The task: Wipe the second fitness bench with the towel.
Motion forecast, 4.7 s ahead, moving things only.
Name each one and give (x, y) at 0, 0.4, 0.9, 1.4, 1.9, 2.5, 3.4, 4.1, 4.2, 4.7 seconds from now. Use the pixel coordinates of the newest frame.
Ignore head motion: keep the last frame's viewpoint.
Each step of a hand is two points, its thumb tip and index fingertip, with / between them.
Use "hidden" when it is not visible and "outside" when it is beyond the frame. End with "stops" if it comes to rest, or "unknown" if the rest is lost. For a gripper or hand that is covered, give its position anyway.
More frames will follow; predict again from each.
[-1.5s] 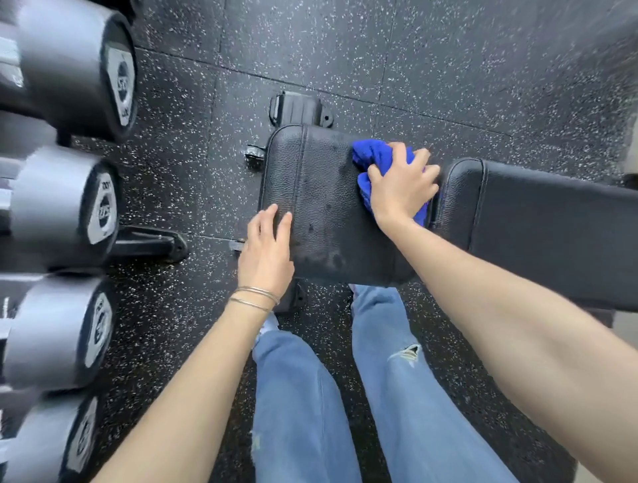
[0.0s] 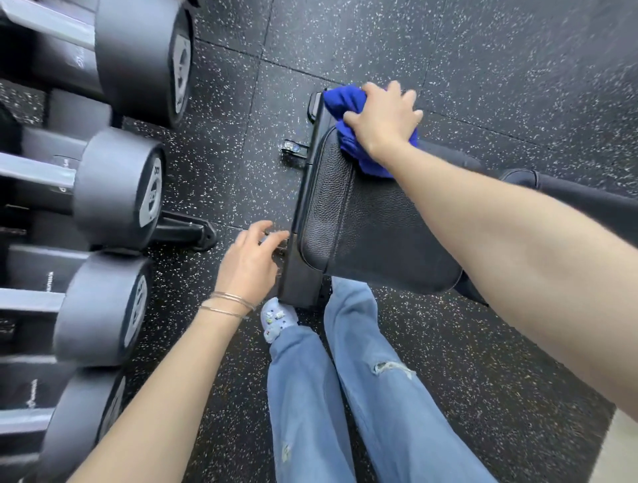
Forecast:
blue towel: (361, 131) (345, 263) (340, 177) (360, 160) (462, 180) (407, 181) (416, 255) (423, 246) (411, 249) (503, 259)
left hand: (262, 259)/(281, 232) (254, 254)/(269, 224) (253, 252)/(258, 219) (299, 246)/(294, 209) (339, 233)/(322, 181) (339, 245)/(323, 183) (317, 246)/(326, 189) (332, 229)/(357, 191) (341, 225)/(365, 187) (394, 230)/(419, 198)
right hand: (348, 113)/(365, 95) (336, 291)/(333, 270) (312, 190)/(321, 167) (349, 169)/(349, 141) (456, 169)/(470, 149) (401, 195)/(396, 168) (358, 272)/(376, 250) (401, 226)/(423, 223) (382, 233)/(401, 231) (474, 256)/(494, 252)

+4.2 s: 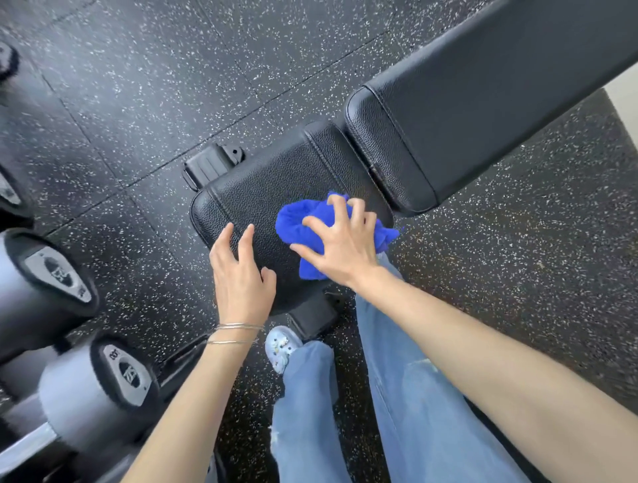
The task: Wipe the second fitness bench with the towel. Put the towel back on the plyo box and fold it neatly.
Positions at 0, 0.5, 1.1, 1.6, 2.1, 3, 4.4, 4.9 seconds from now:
blue towel: (329, 234) (403, 170) (472, 117) (471, 98) (442, 102) (393, 231) hidden hidden
left hand: (259, 273)/(249, 230) (300, 236)/(294, 196) (357, 182)/(355, 147) (396, 142)/(396, 108) (383, 139)/(379, 105) (348, 221)/(350, 187) unknown
right hand: (296, 246)/(311, 227) (381, 189)/(392, 172) (464, 131)/(467, 111) (467, 126)/(464, 96) (443, 124)/(440, 94) (384, 249)/(395, 214) unknown

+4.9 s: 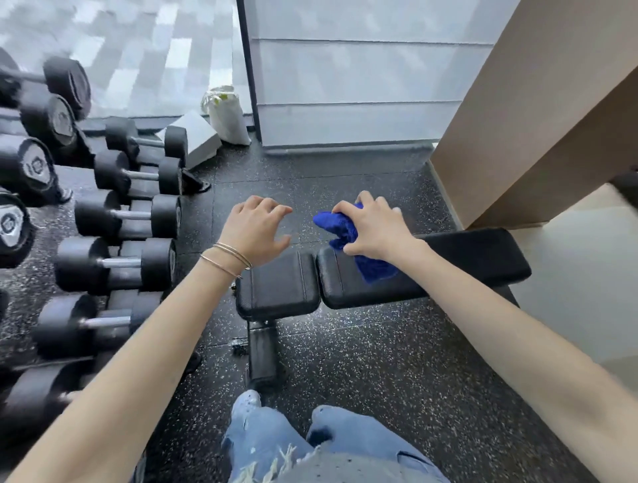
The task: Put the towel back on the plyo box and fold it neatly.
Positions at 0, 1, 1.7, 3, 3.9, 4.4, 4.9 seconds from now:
blue towel: (357, 241) outside hidden hidden hidden hidden hidden
left hand: (291, 235)/(289, 205) outside unknown
right hand: (339, 248)/(339, 214) outside unknown

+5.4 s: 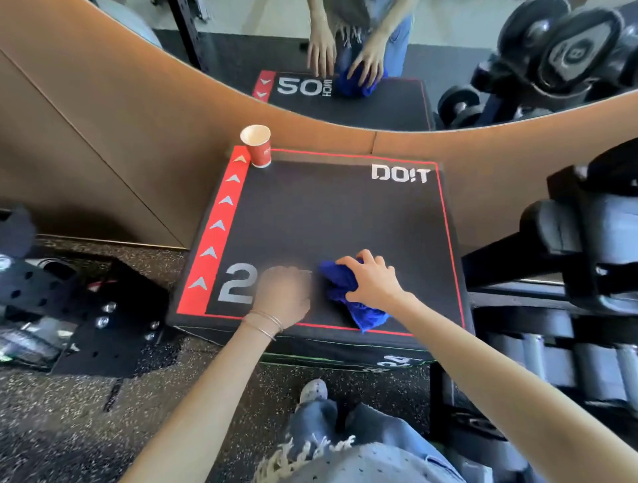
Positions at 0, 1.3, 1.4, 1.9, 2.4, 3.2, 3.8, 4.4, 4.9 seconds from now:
blue towel: (352, 294) (390, 271) (386, 270) (385, 268) (390, 260) (384, 260) (381, 266) (349, 271) (339, 269)
left hand: (307, 297)/(308, 277) (360, 271)/(361, 243) (364, 274)/(361, 253) (377, 296)/(366, 270) (379, 285)/(358, 262) (345, 269)/(335, 252) (348, 263)/(344, 257) (307, 274)/(299, 254) (285, 274)/(290, 254)
right hand: (347, 295)/(340, 260) (437, 254)/(416, 246) (431, 254)/(414, 244) (411, 245)/(405, 243) (400, 226)/(385, 214) (371, 284)/(377, 272) (372, 291)/(375, 280) (368, 298)/(363, 277) (368, 300)/(360, 280)

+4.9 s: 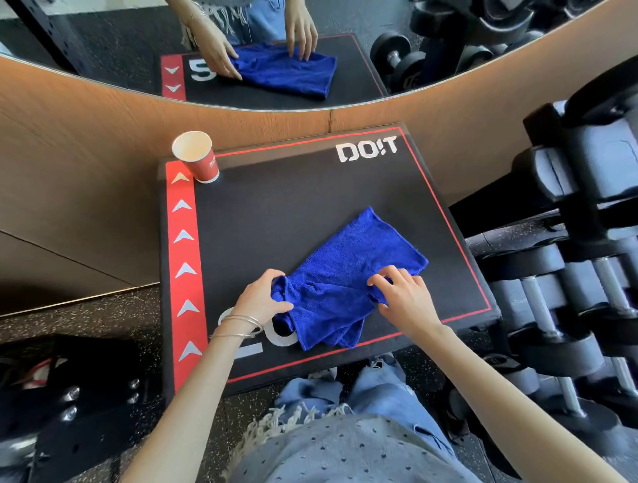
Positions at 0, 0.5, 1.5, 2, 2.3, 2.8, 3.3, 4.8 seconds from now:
blue towel: (347, 279) (342, 278) (345, 282) (342, 284) (344, 282) (345, 289) (344, 280) (344, 187)
left hand: (290, 306)/(286, 279) (266, 303)/(270, 292) (268, 318)/(274, 312) (250, 315)/(257, 310) (285, 348)/(289, 334) (308, 303)/(313, 293) (359, 335)/(352, 297) (276, 211)/(279, 203)
right hand: (387, 302)/(372, 282) (372, 320)/(350, 311) (360, 353)/(341, 351) (343, 351)/(337, 349) (336, 375)/(328, 368) (405, 256)/(392, 251) (410, 247)/(407, 238) (410, 166)/(393, 161)

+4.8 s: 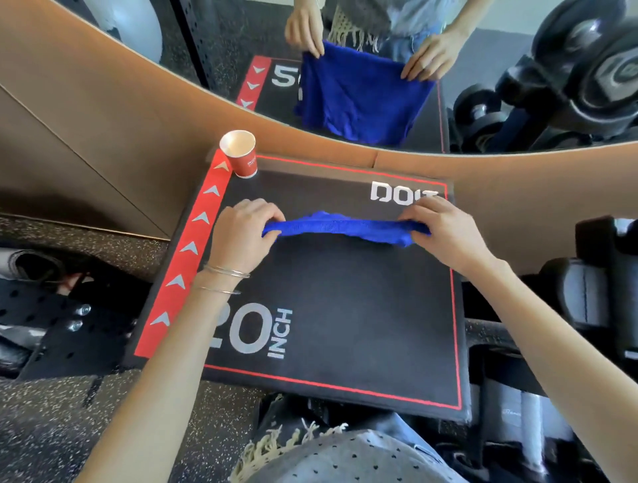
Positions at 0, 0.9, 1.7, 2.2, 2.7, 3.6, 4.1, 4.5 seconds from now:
blue towel: (344, 229) (317, 321) (319, 322) (312, 319) (314, 318) (326, 331) (319, 321) (322, 322)
left hand: (272, 229)/(277, 223) (275, 325)/(292, 308) (289, 310)/(295, 285) (400, 390)/(376, 367) (361, 372)/(358, 357) (277, 337)/(285, 328) (261, 301)/(265, 300) (274, 314)/(265, 306)
right hand: (421, 232)/(405, 221) (345, 348)/(340, 331) (380, 346)/(367, 322) (412, 328)/(394, 326) (408, 318)/(399, 321) (345, 294)/(332, 297) (323, 268)/(316, 266) (326, 289)/(322, 272)

